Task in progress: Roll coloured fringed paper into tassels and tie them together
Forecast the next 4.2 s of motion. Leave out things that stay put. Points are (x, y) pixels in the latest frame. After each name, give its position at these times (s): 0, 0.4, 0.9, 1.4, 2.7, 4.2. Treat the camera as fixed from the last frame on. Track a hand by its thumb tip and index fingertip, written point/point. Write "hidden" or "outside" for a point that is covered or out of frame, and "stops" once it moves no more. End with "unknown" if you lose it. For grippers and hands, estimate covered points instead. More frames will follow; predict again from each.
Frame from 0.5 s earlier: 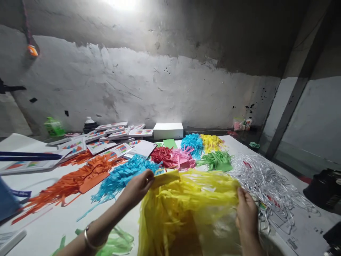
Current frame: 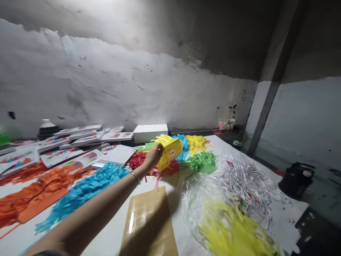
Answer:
thick stack of yellow fringed paper: (168, 151) (178, 164) stops
yellow fringed paper tassel: (210, 217) (221, 241) outside outside outside outside
left hand: (167, 149)/(165, 148) outside outside outside outside outside

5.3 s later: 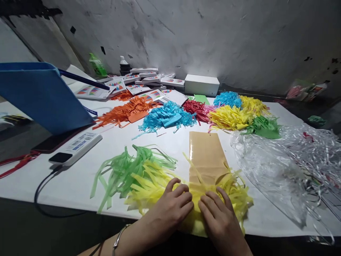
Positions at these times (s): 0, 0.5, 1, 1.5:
yellow fringed paper tassel: (196, 196) (198, 198) (199, 197) (195, 208)
left hand: (190, 204)/(192, 208) (186, 192)/(185, 198) (191, 199)/(193, 197) (184, 203)/(183, 210)
right hand: (206, 208)/(197, 204) (213, 202)/(209, 206) (205, 204)/(201, 205) (210, 215)/(206, 212)

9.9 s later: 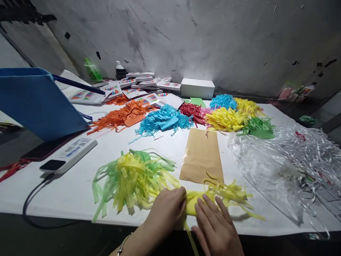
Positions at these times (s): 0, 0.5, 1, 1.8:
yellow fringed paper tassel: (194, 201) (202, 215) (200, 212) (199, 225)
left hand: (180, 200)/(182, 204) (193, 241)/(200, 231) (185, 202)/(187, 208) (192, 219)/(193, 226)
right hand: (197, 221)/(196, 206) (210, 234)/(201, 229) (214, 213)/(207, 208) (213, 229)/(203, 225)

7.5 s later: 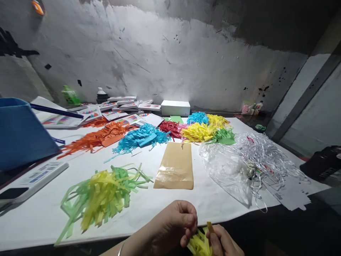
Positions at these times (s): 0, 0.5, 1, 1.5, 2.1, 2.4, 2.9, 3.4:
yellow fringed paper tassel: hidden (195, 252) (188, 252) (185, 253) (183, 244) (185, 244) (184, 255) (186, 255)
left hand: (197, 219)/(194, 222) (193, 233)/(195, 229) (183, 227)/(187, 225) (183, 233)/(179, 229) (179, 232)/(174, 238) (180, 238)/(176, 245) (182, 243)/(182, 251) (184, 240)/(180, 247)

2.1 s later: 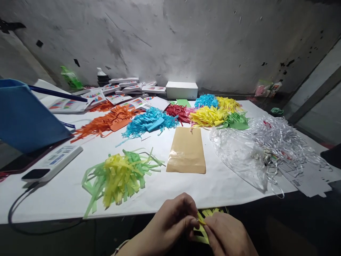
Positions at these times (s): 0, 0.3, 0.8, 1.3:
yellow fringed paper tassel: (202, 226) (204, 226) (203, 235) (205, 235)
left hand: (199, 217)/(193, 220) (200, 221)/(195, 227) (202, 225)/(201, 231) (204, 223)/(198, 227)
right hand: (207, 227)/(204, 237) (209, 226)/(212, 243) (208, 226)/(209, 243) (206, 226)/(203, 235)

